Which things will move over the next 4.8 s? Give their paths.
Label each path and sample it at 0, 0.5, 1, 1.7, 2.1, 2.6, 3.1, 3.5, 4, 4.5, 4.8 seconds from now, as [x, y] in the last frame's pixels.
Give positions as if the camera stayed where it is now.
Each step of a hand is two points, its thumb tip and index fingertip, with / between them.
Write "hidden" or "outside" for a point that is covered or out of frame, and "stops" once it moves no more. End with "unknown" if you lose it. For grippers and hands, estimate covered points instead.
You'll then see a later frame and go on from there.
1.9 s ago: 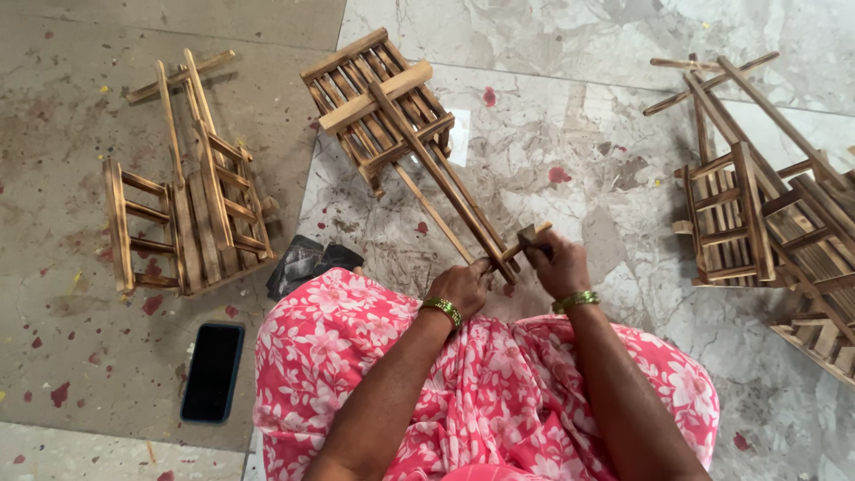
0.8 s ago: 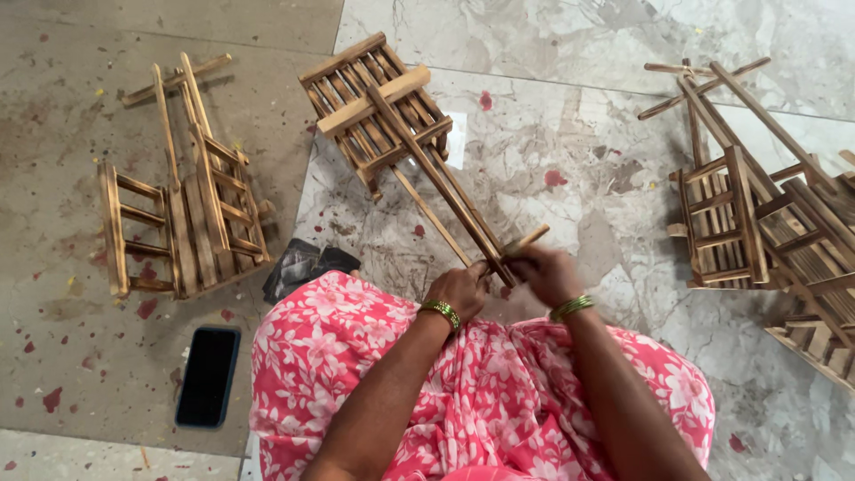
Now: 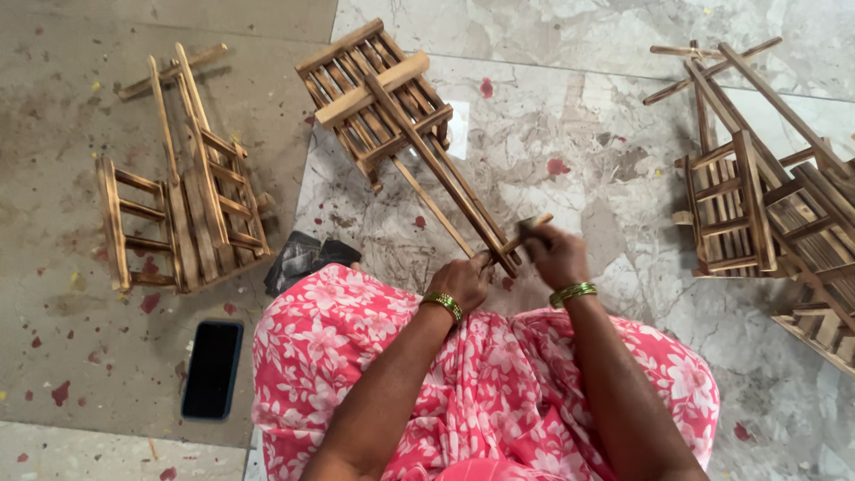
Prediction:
wooden toy cart: [395, 124] [399, 127] [399, 127] [399, 127] [399, 128] [400, 126] [399, 127] [401, 127] [438, 116] [456, 103] [475, 107]
dark sandpaper piece: [528, 228] [532, 226] [514, 234] [557, 220] [539, 225] [551, 219] [535, 231] [541, 237] [586, 217] [547, 226] [534, 229]
left hand: [487, 273]/[488, 261] [488, 272]/[490, 262] [489, 273]/[492, 263] [488, 273]/[492, 261] [484, 273]/[489, 262] [488, 272]/[490, 259] [488, 273]/[491, 262] [488, 272]/[492, 259] [472, 279]/[480, 268] [410, 235]/[405, 209] [431, 243]/[424, 209]
right hand: [530, 239]/[531, 230] [527, 235]/[527, 227] [521, 238]/[519, 233] [552, 224]/[558, 223] [539, 234]/[540, 230] [546, 229]/[549, 226] [533, 234]/[535, 227] [542, 240]/[536, 234] [581, 213]/[592, 210] [541, 232]/[544, 227] [531, 232]/[533, 225]

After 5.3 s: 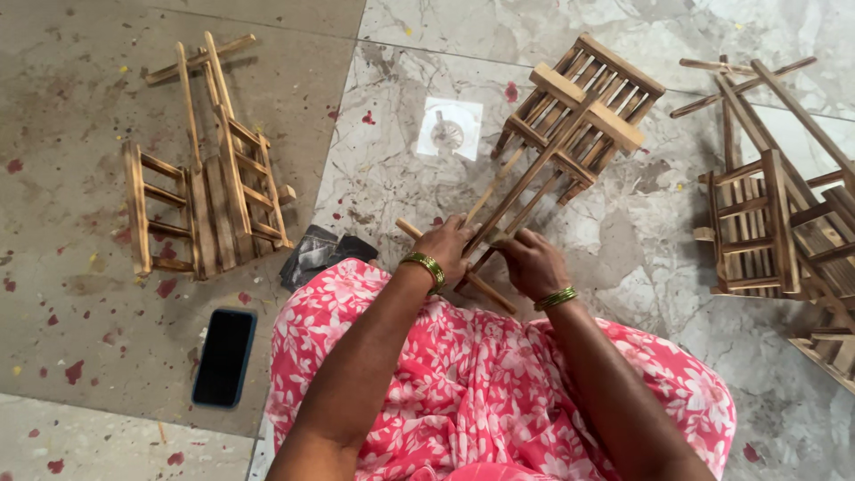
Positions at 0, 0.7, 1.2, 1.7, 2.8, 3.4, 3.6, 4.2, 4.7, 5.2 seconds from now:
dark sandpaper piece: [501, 240] [570, 239] [538, 240] [508, 244] [488, 266] [537, 211] [483, 271] [525, 224] [538, 209] [540, 214]
left hand: [467, 264]/[475, 226] [459, 243]/[460, 221] [464, 245]/[465, 221] [478, 264]/[482, 233] [474, 271]/[477, 241] [466, 276]/[472, 250] stops
right hand: [499, 246]/[494, 244] [576, 237]/[578, 227] [538, 238]/[547, 226] [524, 243]/[509, 243] [502, 274]/[488, 267] [524, 238]/[519, 223] [502, 281]/[485, 270] [534, 233]/[521, 226] [537, 229]/[522, 222] [545, 225]/[535, 214]

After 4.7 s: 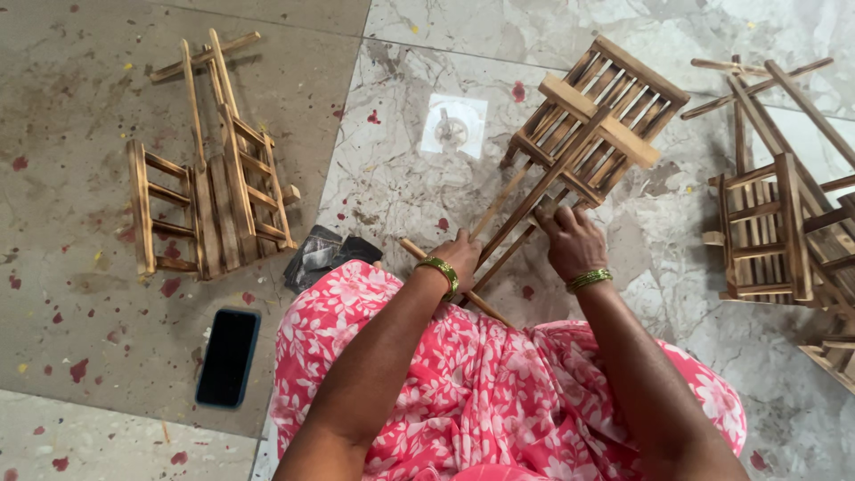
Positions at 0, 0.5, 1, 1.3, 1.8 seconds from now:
dark sandpaper piece: [544, 210] [546, 215] [503, 255] [564, 203] [524, 234]
right hand: [542, 230]/[528, 223] [551, 226]/[541, 214] [515, 265]/[514, 256] [562, 230]/[550, 215] [528, 263]/[527, 247]

